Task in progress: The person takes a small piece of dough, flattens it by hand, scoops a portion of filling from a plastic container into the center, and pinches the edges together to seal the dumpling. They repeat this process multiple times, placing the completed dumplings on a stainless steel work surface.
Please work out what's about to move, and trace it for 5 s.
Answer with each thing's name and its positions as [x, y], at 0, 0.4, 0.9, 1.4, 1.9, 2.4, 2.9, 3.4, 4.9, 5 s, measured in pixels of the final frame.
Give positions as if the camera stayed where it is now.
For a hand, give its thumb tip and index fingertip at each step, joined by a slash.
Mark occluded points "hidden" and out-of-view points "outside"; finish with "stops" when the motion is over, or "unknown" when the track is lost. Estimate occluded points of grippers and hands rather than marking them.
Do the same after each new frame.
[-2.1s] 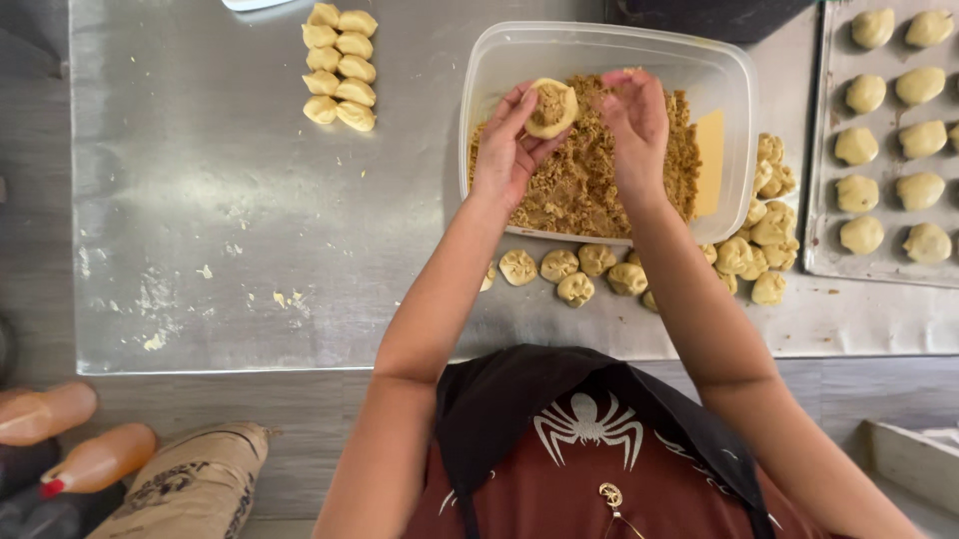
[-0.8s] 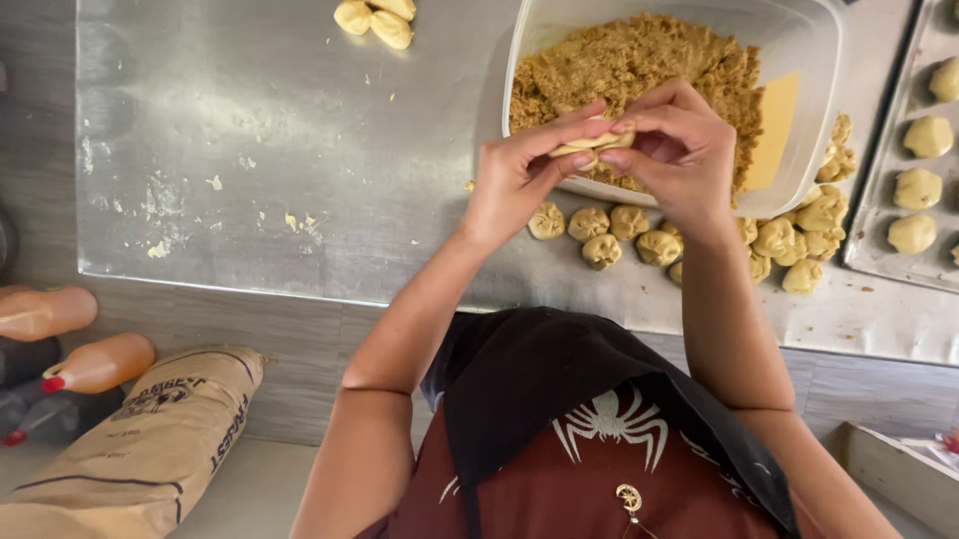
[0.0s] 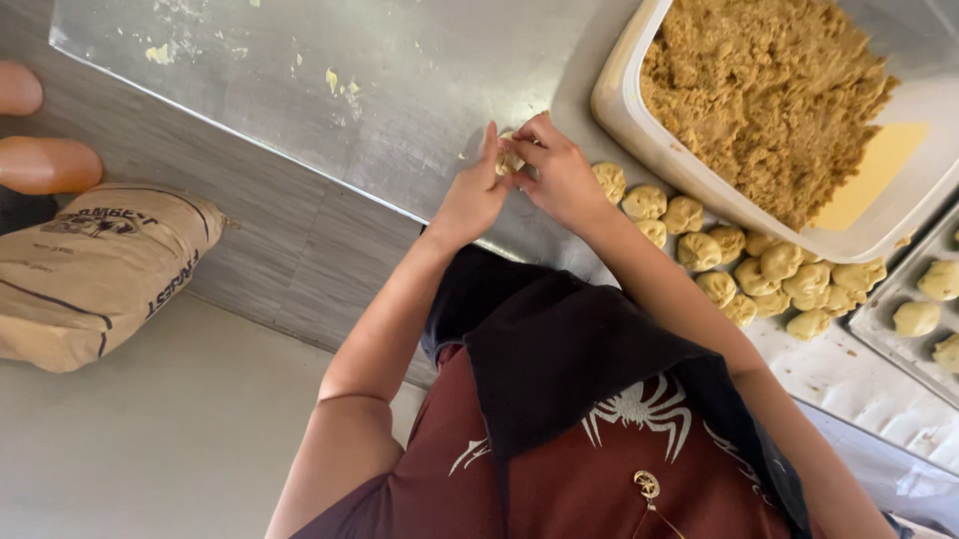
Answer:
dough piece: [509, 153] [506, 155] [508, 149] [572, 136] [600, 139] stops
dough piece: hidden hidden hidden hidden [562, 58] [685, 178] [710, 188] [711, 64] outside outside
left hand: [510, 176]/[494, 121] [491, 176]/[492, 149] [498, 168]/[498, 166] outside [527, 49]/[532, 51] [641, 190]/[651, 161] [676, 189]/[674, 158] [694, 78]/[692, 56] outside outside
right hand: [514, 178]/[503, 145] [514, 169]/[505, 157] [508, 171]/[503, 168] [584, 162]/[572, 142] [617, 191]/[634, 139] [668, 181]/[693, 180] [681, 201]/[696, 168] [698, 71]/[720, 34] [787, 33]/outside [781, 22]/outside

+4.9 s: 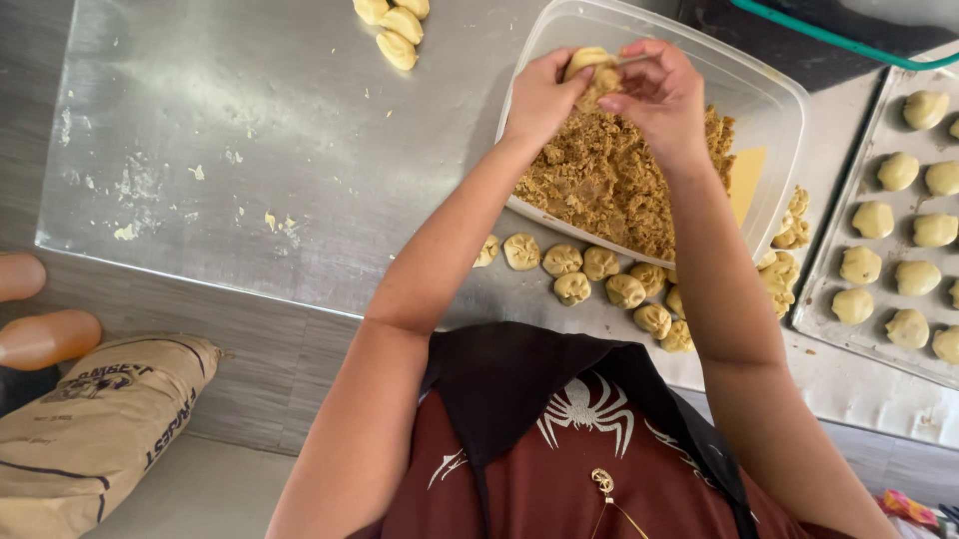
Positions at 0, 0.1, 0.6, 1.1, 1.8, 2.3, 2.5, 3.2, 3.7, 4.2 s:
dough piece: [592, 69] [596, 73] [610, 94] [612, 99] [611, 90] [627, 104] [626, 102] [628, 96] [619, 92] [616, 161]
left hand: [590, 67]/[592, 49] [588, 67]/[597, 56] [608, 103]/[618, 69] [613, 95]/[621, 72] [611, 103]/[622, 63] [617, 145]/[640, 73] [620, 142]/[641, 74] [627, 126]/[636, 63] [624, 91]/[636, 73] [574, 183]/[603, 136]
right hand: [605, 96]/[620, 63] [599, 89]/[616, 68] [614, 98]/[615, 78] [622, 94]/[616, 73] [632, 98]/[632, 56] [635, 138]/[636, 71] [634, 135]/[637, 71] [635, 127]/[647, 69] [630, 101]/[639, 88] [644, 186]/[658, 139]

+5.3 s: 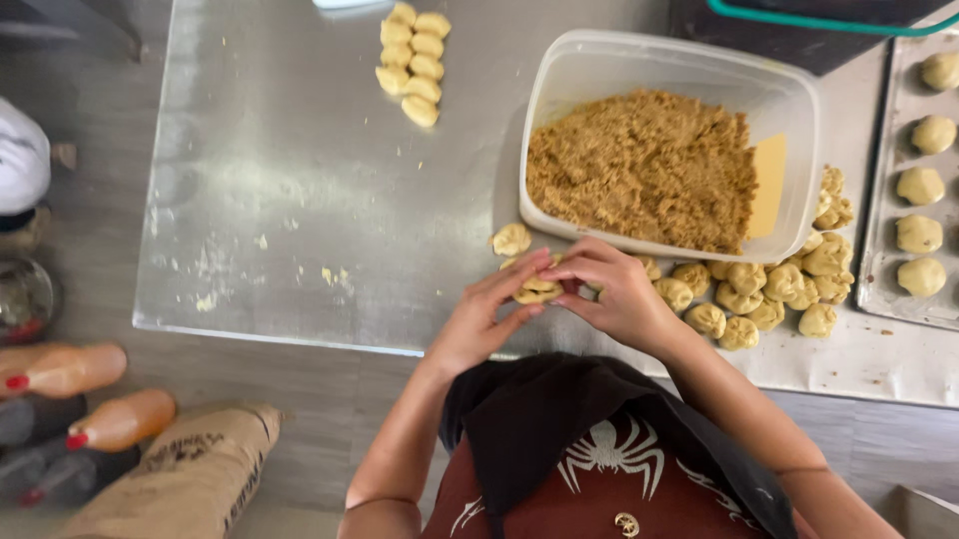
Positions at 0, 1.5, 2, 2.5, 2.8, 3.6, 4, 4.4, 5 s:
dough piece: [536, 287] [464, 264] [473, 274] [470, 270] [503, 253] [558, 208] stops
dough piece: [420, 111] [420, 111] [420, 111] [420, 111] [420, 111] [488, 234] [621, 280] [718, 187] [598, 51]
left hand: [540, 305]/[545, 253] [463, 273]/[459, 247] [463, 277]/[456, 257] [445, 263]/[444, 242] [419, 126]/[395, 86] [460, 237]/[446, 213] [587, 290]/[569, 272] [662, 183]/[658, 167] [598, 42]/[582, 30]
right hand: [553, 299]/[541, 270] [481, 273]/[474, 257] [486, 277]/[471, 264] [481, 278]/[475, 273] [521, 257]/[517, 246] [553, 293]/[555, 253] [596, 311]/[585, 265] [699, 195]/[708, 183] [615, 157]/[603, 102]

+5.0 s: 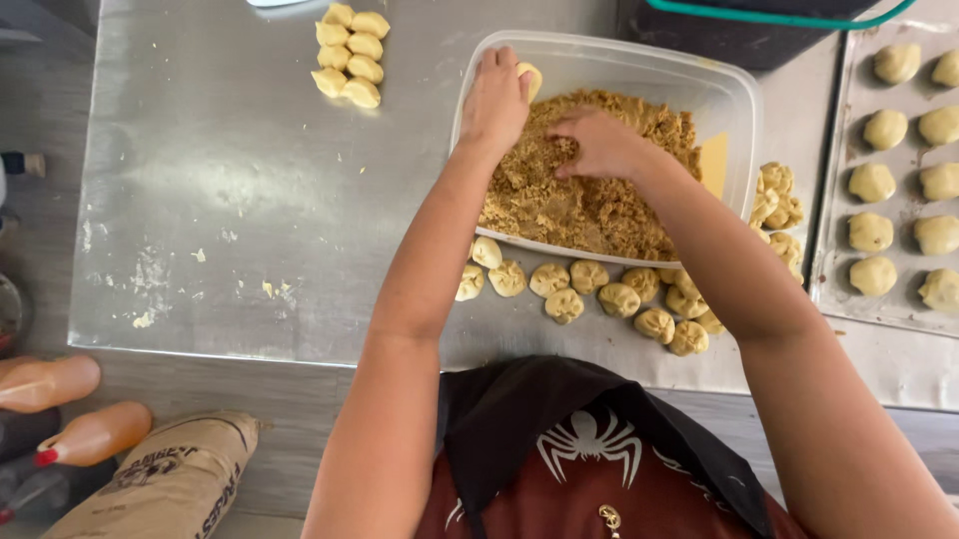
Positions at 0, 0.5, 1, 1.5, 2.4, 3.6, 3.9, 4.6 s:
dough piece: [526, 81] [522, 59] [525, 92] [526, 105] [573, 108] [577, 119] stops
left hand: [529, 71]/[513, 59] [523, 62]/[508, 50] [531, 85]/[516, 78] [531, 99]/[517, 88] [572, 101]/[563, 90] [580, 133]/[590, 91] [580, 118]/[590, 89] [572, 110]/[591, 96]
right hand: [556, 179]/[540, 127] [570, 198]/[558, 165] [559, 238]/[549, 160] [559, 242]/[560, 198] [640, 128]/[623, 103] [586, 112]/[607, 108] [613, 108]/[615, 107] [598, 200]/[595, 190]

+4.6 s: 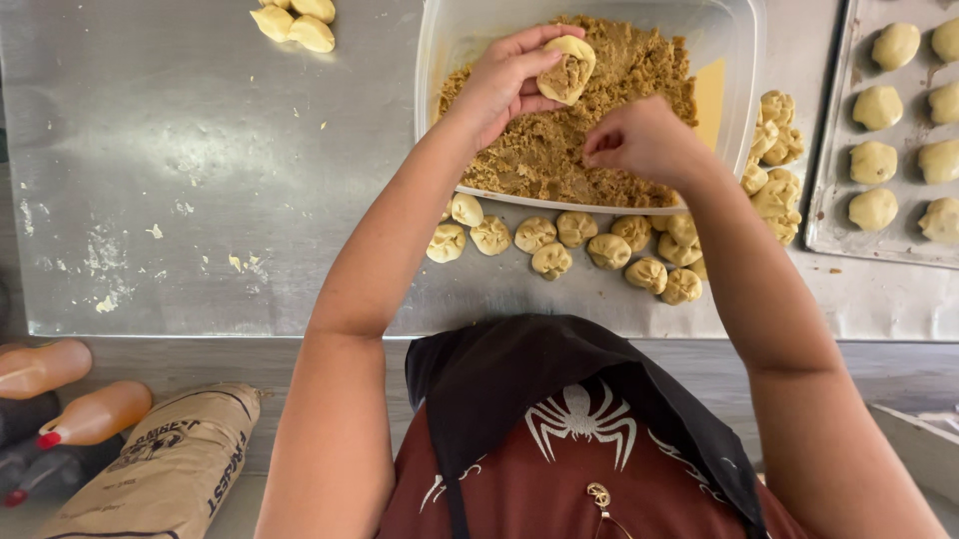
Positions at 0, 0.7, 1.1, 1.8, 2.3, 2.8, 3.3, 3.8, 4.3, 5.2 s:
dough piece: [565, 69] [573, 68] [577, 77] [572, 164] [483, 204] [462, 231] [474, 234] [475, 184] [474, 184] [420, 150]
dough piece: [312, 33] [312, 33] [312, 33] [312, 33] [312, 33] [312, 33] [312, 33] [312, 33] [379, 66] [553, 164]
left hand: [560, 53]/[581, 35] [577, 66]/[587, 37] [561, 76]/[578, 63] [550, 173]/[561, 134] [476, 212]/[472, 177] [450, 238]/[448, 212] [470, 231]/[466, 228] [393, 88]/[384, 54] [357, 55]/[361, 45] [514, 160]/[516, 151]
right hand: [593, 156]/[589, 145] [609, 60]/[606, 50] [578, 72]/[586, 62] [576, 167]/[582, 141] [487, 234]/[474, 198] [463, 237]/[460, 226] [477, 235]/[477, 221] [487, 212]/[481, 207] [473, 200]/[467, 166] [594, 168]/[596, 163]

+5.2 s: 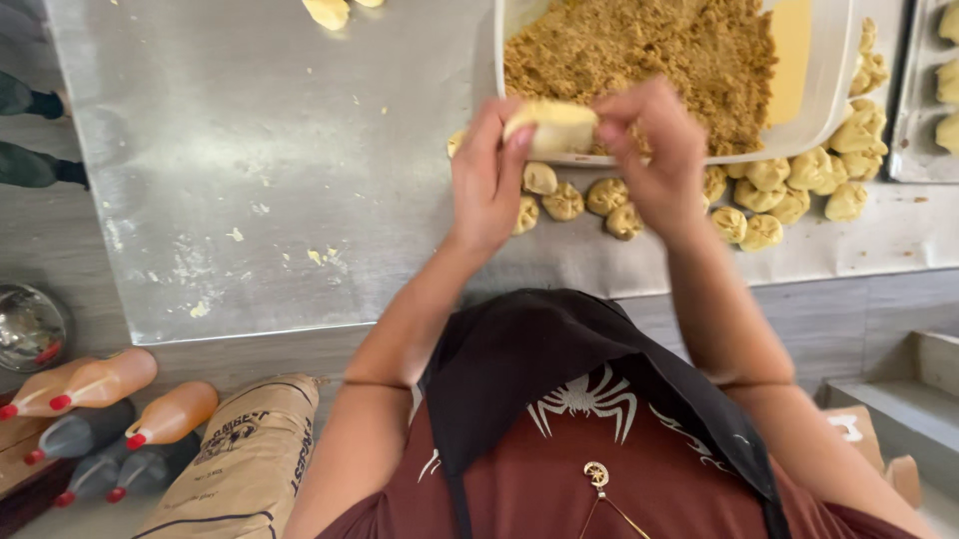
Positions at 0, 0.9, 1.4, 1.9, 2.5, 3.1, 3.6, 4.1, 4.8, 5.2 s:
dough piece: [551, 126] [558, 19] hidden hidden outside [543, 7] outside outside [578, 3] [578, 13]
left hand: [525, 127]/[527, 118] [561, 36]/[558, 23] unknown
right hand: [616, 123]/[617, 117] [662, 53]/[657, 33] [593, 4]/outside outside [598, 37]/[589, 4] outside [567, 13]/outside outside outside [603, 30]/outside

